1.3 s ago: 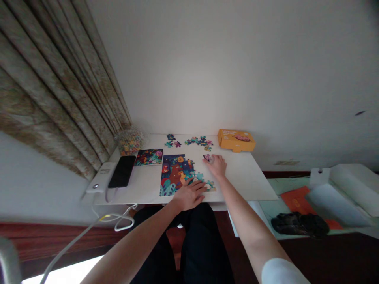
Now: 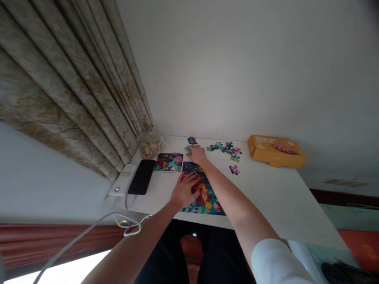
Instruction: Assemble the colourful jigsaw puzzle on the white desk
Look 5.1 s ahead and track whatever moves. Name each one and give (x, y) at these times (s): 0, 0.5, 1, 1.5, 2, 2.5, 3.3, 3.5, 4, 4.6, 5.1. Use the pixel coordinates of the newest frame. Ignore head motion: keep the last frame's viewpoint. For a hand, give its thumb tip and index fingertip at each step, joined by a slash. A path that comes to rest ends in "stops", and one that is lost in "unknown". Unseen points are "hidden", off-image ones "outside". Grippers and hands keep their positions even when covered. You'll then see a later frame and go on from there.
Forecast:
teal puzzle piece: (188, 149) (194, 149) (243, 188) (235, 193) (233, 194) stops
left hand: (198, 188)/(202, 179) (197, 187)/(201, 179) (201, 187)/(204, 182) (233, 212)/(234, 200) (231, 210)/(234, 201) (231, 210)/(235, 203) (228, 214)/(231, 205) (228, 214)/(231, 205) (216, 185)/(219, 180) (200, 150)/(197, 145) (201, 155)/(200, 147)
right hand: (187, 154)/(186, 147) (195, 151)/(194, 148) (244, 190)/(242, 181) (236, 191)/(234, 187) (235, 191)/(234, 189) (237, 190)/(235, 189) (231, 170)/(234, 168) (232, 173)/(234, 169) (239, 173)/(239, 165) (234, 169)/(237, 165) (235, 169)/(238, 165)

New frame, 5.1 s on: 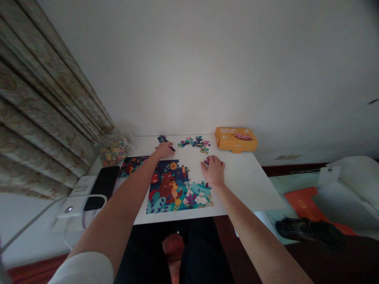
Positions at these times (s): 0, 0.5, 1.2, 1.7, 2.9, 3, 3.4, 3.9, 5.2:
magenta and navy puzzle piece: (172, 148) (179, 153) (201, 185) (213, 177) (207, 163) stops
teal and blue puzzle piece: hidden hidden hidden hidden hidden hidden (194, 142) (202, 143) (195, 174)
left hand: (173, 154)/(172, 145) (178, 154)/(179, 145) (197, 184)/(196, 175) (204, 205)/(205, 189) (201, 204)/(203, 191) (201, 204)/(203, 191) (201, 204)/(202, 191) (200, 202)/(202, 191) (198, 199)/(197, 189)
right hand: (204, 162)/(207, 158) (210, 161)/(209, 157) (208, 183)/(206, 177) (211, 178)/(213, 174) (192, 143)/(193, 137) (188, 145)/(189, 138) (193, 146)/(193, 140) (199, 143)/(201, 141) (194, 175)/(192, 173)

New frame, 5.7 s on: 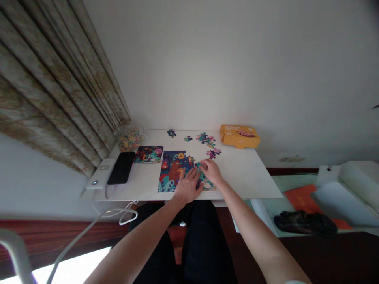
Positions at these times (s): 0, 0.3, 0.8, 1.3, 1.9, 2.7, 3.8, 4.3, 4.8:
green and navy puzzle piece: (188, 139) (188, 139) (188, 139) (188, 139) (189, 138) (203, 143) (218, 176) (214, 174) (214, 175)
left hand: (203, 183)/(202, 173) (202, 183)/(202, 173) (200, 181)/(200, 174) (200, 182)/(203, 173) (189, 143)/(188, 137) (205, 144)/(204, 141) (211, 187)/(211, 179) stops
right hand: (200, 166)/(199, 164) (200, 166)/(198, 164) (200, 168)/(196, 165) (202, 169)/(197, 167) (217, 162)/(214, 161) (220, 160)/(218, 158) (221, 174)/(218, 172) (216, 172)/(214, 171) (217, 173)/(214, 172)

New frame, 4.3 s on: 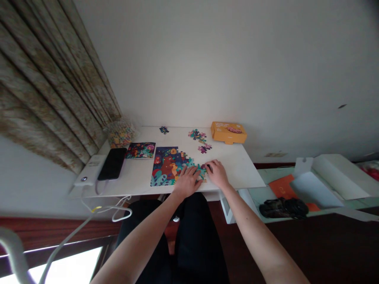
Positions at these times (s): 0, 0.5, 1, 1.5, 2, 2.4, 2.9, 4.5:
magenta and navy puzzle piece: (203, 149) (203, 149) (203, 149) (203, 149) (203, 149) (209, 156) (207, 161) (205, 160)
left hand: (201, 180)/(201, 172) (201, 180)/(201, 172) (202, 180)/(204, 173) (201, 180)/(203, 173) (201, 180)/(203, 174) (201, 180)/(203, 174) (211, 182)/(210, 173) (209, 177)/(209, 170)
right hand: (207, 166)/(205, 165) (207, 167)/(205, 166) (208, 165)/(205, 165) (212, 159)/(210, 158) (201, 151)/(202, 146) (207, 154)/(209, 152) (206, 159)/(205, 156) unknown

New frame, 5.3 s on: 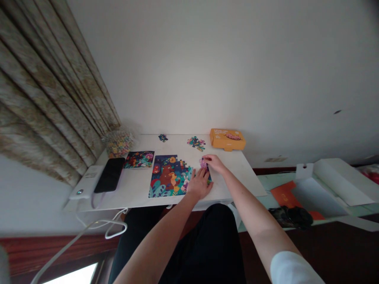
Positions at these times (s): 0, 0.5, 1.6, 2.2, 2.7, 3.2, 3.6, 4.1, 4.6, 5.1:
pink flower puzzle piece: hidden hidden (201, 142) (204, 141) (205, 140) (203, 148) (202, 155) (197, 161) stops
left hand: (212, 182)/(209, 173) (212, 181)/(209, 173) (209, 181)/(210, 182) (203, 146)/(205, 141) (206, 145)/(206, 140) unknown
right hand: (202, 161)/(201, 159) (203, 162)/(202, 160) (207, 170)/(204, 166) (214, 164)/(214, 161) (213, 163)/(214, 160) (213, 163)/(214, 160) (210, 164)/(211, 160) (204, 170)/(203, 163) stops

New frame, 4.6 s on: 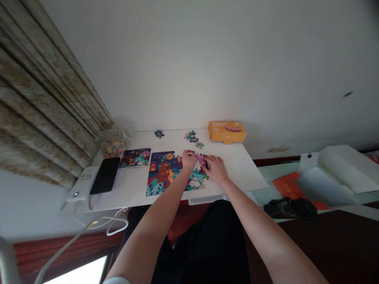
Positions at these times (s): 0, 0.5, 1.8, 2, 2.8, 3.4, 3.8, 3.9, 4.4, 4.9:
teal and coral puzzle piece: (188, 136) (188, 136) (188, 136) (188, 136) (188, 136) (190, 138) (197, 166) (197, 167) (195, 169) (191, 169)
left hand: (194, 155)/(193, 151) (195, 156)/(194, 155) (201, 165)/(202, 159) (199, 169)/(200, 161) (169, 180)/(173, 173) (170, 180)/(173, 174) (170, 179)/(173, 174) (170, 179)/(173, 174) (188, 175)/(190, 169) (187, 175)/(190, 170)
right hand: (203, 165)/(202, 158) (203, 165)/(202, 158) (204, 165)/(202, 158) (204, 165)/(202, 158) (189, 141)/(187, 136) (190, 140)/(188, 136) (200, 167)/(198, 164) (200, 170)/(198, 166) (198, 170)/(198, 166) (194, 169)/(196, 166)

